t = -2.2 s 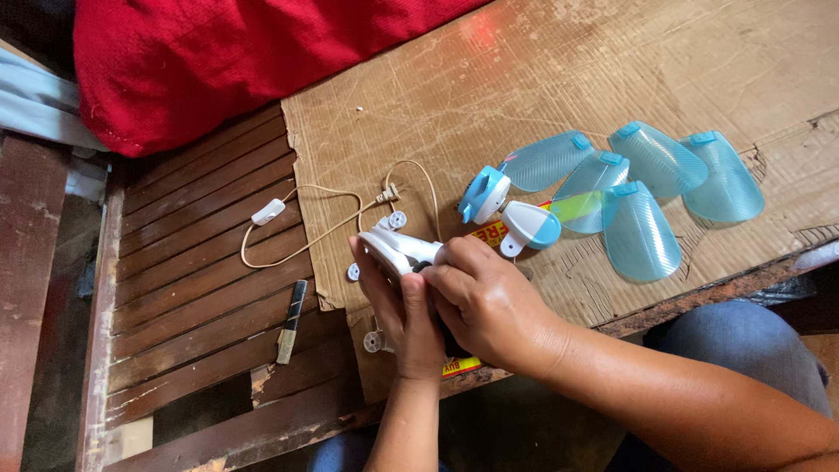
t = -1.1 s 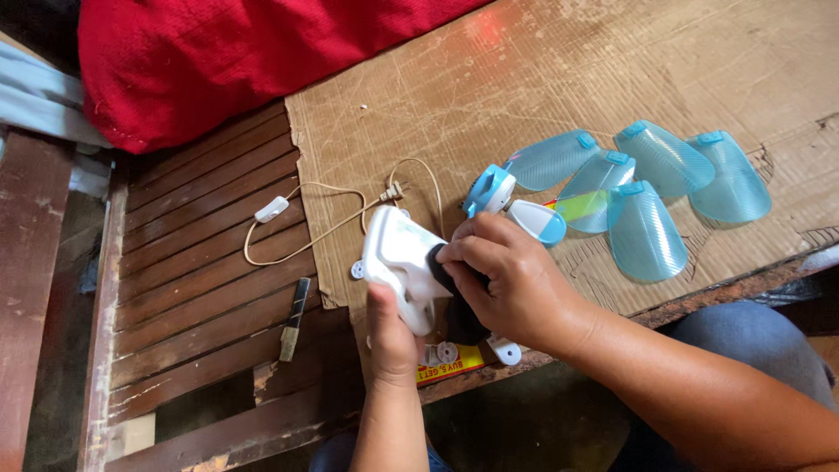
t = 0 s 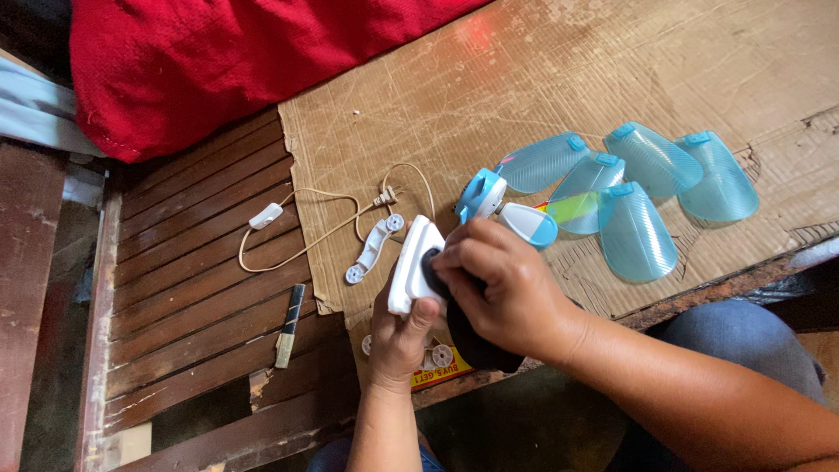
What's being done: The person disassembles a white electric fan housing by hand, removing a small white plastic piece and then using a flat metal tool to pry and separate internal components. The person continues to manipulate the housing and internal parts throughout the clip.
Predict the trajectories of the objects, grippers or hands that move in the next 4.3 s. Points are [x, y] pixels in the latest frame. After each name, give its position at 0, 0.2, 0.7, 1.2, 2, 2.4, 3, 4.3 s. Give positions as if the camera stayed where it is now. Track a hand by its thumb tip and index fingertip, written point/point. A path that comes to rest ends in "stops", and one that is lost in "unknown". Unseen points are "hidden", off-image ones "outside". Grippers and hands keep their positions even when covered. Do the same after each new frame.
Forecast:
white plastic fan clip base: [417, 266] [435, 282] [430, 278] [416, 293] [354, 285] [348, 283] [357, 284] [372, 278]
black cloth: [475, 336] [495, 321] [481, 327] [502, 295] [491, 330] [487, 371] [470, 356] [485, 328]
left hand: [428, 301]/[430, 250] [445, 331]/[432, 239] [457, 321]/[425, 235] [385, 331]/[409, 233] [291, 318]/[331, 228] [293, 320]/[317, 233] [327, 331]/[324, 235] [330, 313]/[349, 231]
right hand: [445, 277]/[446, 269] [459, 239]/[454, 231] [449, 268]/[443, 260] [470, 222]/[472, 220] [453, 269]/[447, 268] [436, 333]/[433, 323] [440, 304]/[447, 298] [448, 300]/[440, 278]

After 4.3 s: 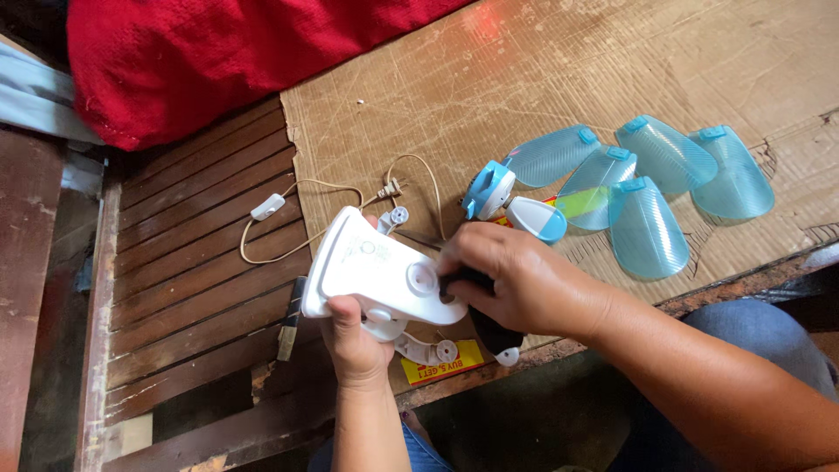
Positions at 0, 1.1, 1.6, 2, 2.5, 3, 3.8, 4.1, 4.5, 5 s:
white plastic fan clip base: [378, 273] [384, 269] [402, 271] [411, 268] [408, 266] [416, 265] [451, 263] [463, 270] [469, 283] [445, 247]
black cloth: [493, 325] [519, 337] [513, 330] [512, 313] [501, 315] [525, 320] [536, 308] [542, 306] [549, 317] [571, 256]
left hand: [336, 309]/[353, 224] [340, 294]/[359, 225] [407, 319]/[360, 236] [406, 313]/[376, 231] [379, 306]/[391, 219] [383, 296]/[404, 220] [409, 272]/[441, 225] [419, 276]/[454, 235] [407, 264]/[464, 235] [428, 262]/[433, 216]
right hand: [455, 296]/[447, 274] [466, 290]/[457, 279] [467, 270]/[471, 268] [472, 243]/[476, 244] [464, 269]/[469, 260] [479, 289]/[477, 281] [479, 234]/[485, 227] [481, 238]/[488, 229] [473, 251]/[478, 242] [475, 306]/[465, 288]

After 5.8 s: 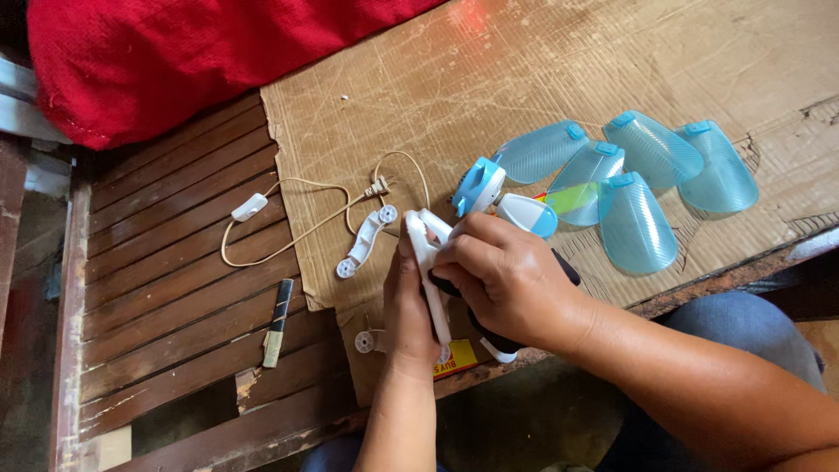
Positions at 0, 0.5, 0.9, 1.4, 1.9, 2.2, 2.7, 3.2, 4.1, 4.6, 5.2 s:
white plastic fan clip base: [427, 260] [452, 260] [398, 262] [368, 261] [377, 263] [372, 262] [366, 265] [376, 270] [350, 287] stops
black cloth: [505, 334] [526, 334] [534, 242] [550, 221] [540, 257] [577, 229] [557, 252] stops
small white plastic hinge connector: [499, 351] [499, 351] [499, 351] [499, 351] [499, 351] [499, 351] [499, 351] [465, 306] [428, 261] [415, 279] [343, 266]
left hand: [396, 238]/[430, 226] [431, 270]/[440, 214] [360, 255]/[381, 228] [313, 254]/[339, 225] [331, 256]/[352, 234] [339, 260]/[354, 238] [351, 263]/[353, 238] [361, 267]/[357, 246] [365, 274]/[332, 240] [430, 294]/[412, 256] [351, 269]/[340, 246]
right hand: [444, 275]/[446, 265] [450, 263]/[453, 257] [520, 166]/[529, 164] [556, 127]/[563, 131] [506, 194]/[498, 182] [465, 270]/[462, 251] [472, 339]/[475, 314] [474, 324]/[462, 312] [439, 271]/[416, 252] [425, 257]/[429, 266] [401, 284]/[397, 251]

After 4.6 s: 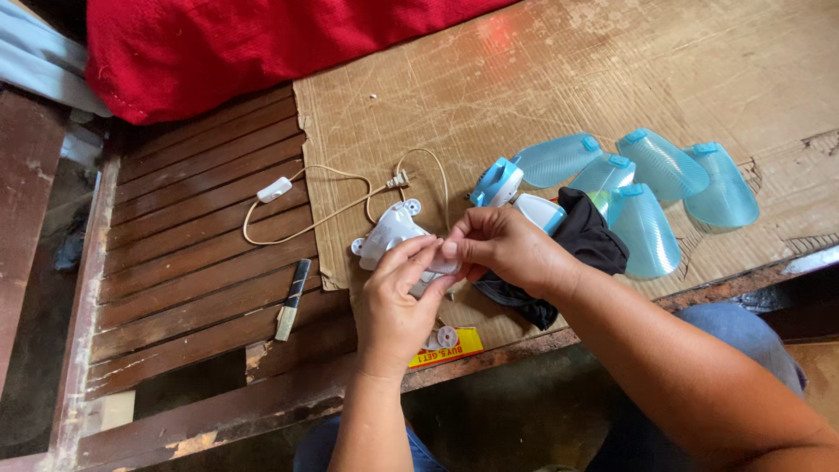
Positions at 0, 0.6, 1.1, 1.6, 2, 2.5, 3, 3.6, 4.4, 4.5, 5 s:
white plastic fan clip base: [393, 236] [398, 248] [395, 238] [402, 230] [406, 228] [407, 229] [401, 227] [410, 228] [413, 220] [413, 221] [411, 229]
small white plastic hinge connector: [442, 260] [372, 242] [374, 241] [376, 234] [391, 238] [396, 242] [397, 242] [407, 242] [404, 240] stops
left hand: [452, 277]/[438, 239] [376, 248]/[367, 227] [371, 249]/[362, 227] [374, 245]/[361, 219] [387, 246]/[375, 222] [393, 250]/[378, 227] [395, 254]/[384, 228] [404, 249]/[397, 227] [404, 237]/[393, 229] [402, 236]/[390, 228] [399, 241]/[386, 228]
right hand: [448, 243]/[450, 253] [422, 267]/[418, 238] [424, 263]/[414, 234] [432, 259]/[421, 223] [433, 262]/[420, 223] [433, 261]/[422, 222] [434, 265]/[420, 223] [441, 262]/[430, 221] [437, 268]/[422, 223] [437, 268]/[422, 226] [439, 261]/[426, 224]

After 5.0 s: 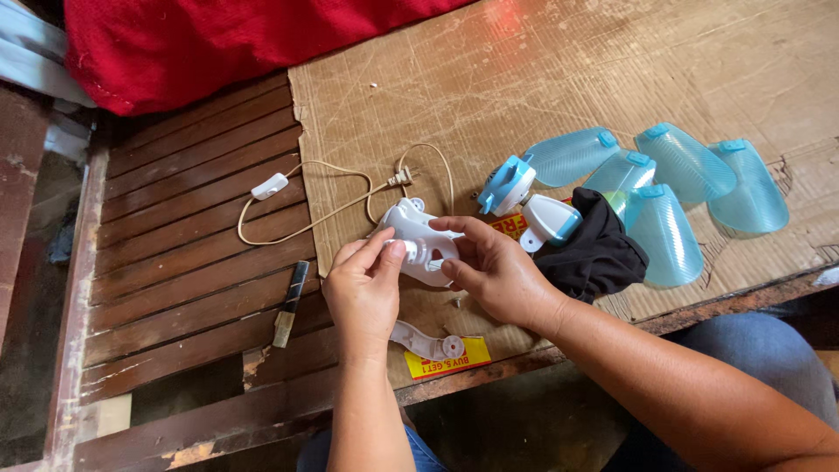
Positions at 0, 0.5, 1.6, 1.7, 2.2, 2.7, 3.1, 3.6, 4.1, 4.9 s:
small white plastic hinge connector: [405, 249] [408, 250] [410, 249] [410, 248] [409, 243] [407, 245] [410, 249] [408, 240] [408, 237] [352, 236]
small metal screw: [458, 302] [458, 302] [458, 302] [458, 302] [458, 302] [458, 302] [458, 302] [458, 302] [458, 302] [490, 271]
left hand: [404, 245]/[390, 230] [405, 249]/[393, 229] [410, 244]/[399, 229] [407, 246]/[398, 228] [414, 247]/[402, 218] [417, 249]/[401, 223] [419, 253]/[405, 226] [417, 249]/[385, 211] [451, 271]/[377, 202] [384, 246]/[352, 213]
right hand: [445, 266]/[432, 226] [445, 267]/[430, 227] [445, 264]/[432, 227] [444, 264]/[431, 226] [443, 264]/[431, 229] [443, 265]/[429, 233] [442, 264]/[429, 232] [469, 255]/[459, 224] [473, 277]/[468, 259] [475, 315]/[464, 303]

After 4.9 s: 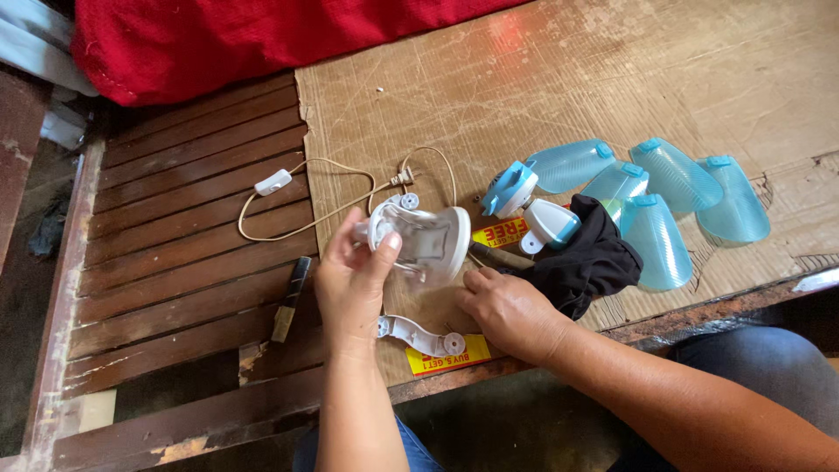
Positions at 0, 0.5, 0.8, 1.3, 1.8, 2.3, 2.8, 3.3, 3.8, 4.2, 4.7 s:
white plastic fan clip base: [419, 244] [458, 270] [475, 281] [473, 287] [472, 289] [461, 271] [479, 295] [485, 307] [483, 310] [480, 313] [479, 317]
small white plastic hinge connector: [361, 232] hidden hidden hidden hidden hidden hidden [455, 243] stops
small metal screw: [495, 270] [517, 250] [501, 245] hidden hidden hidden hidden hidden hidden hidden hidden
left hand: [394, 242]/[360, 211] [426, 245]/[430, 224] [448, 246]/[446, 230] [456, 241]/[452, 233] [454, 238]/[457, 243] [434, 225]/[430, 230] [469, 244]/[451, 231] [477, 252]/[457, 231] [477, 253]/[456, 228] [476, 252]/[457, 231] [476, 256]/[464, 234]
right hand: [476, 314]/[464, 303] [515, 257]/[515, 245] [507, 244]/[509, 241] [488, 269]/[484, 262] [486, 279]/[486, 272] [499, 247]/[501, 243] [490, 285]/[490, 280] [486, 290]/[480, 280] [481, 289]/[471, 275] [475, 283]/[466, 267] [469, 287]/[499, 277]

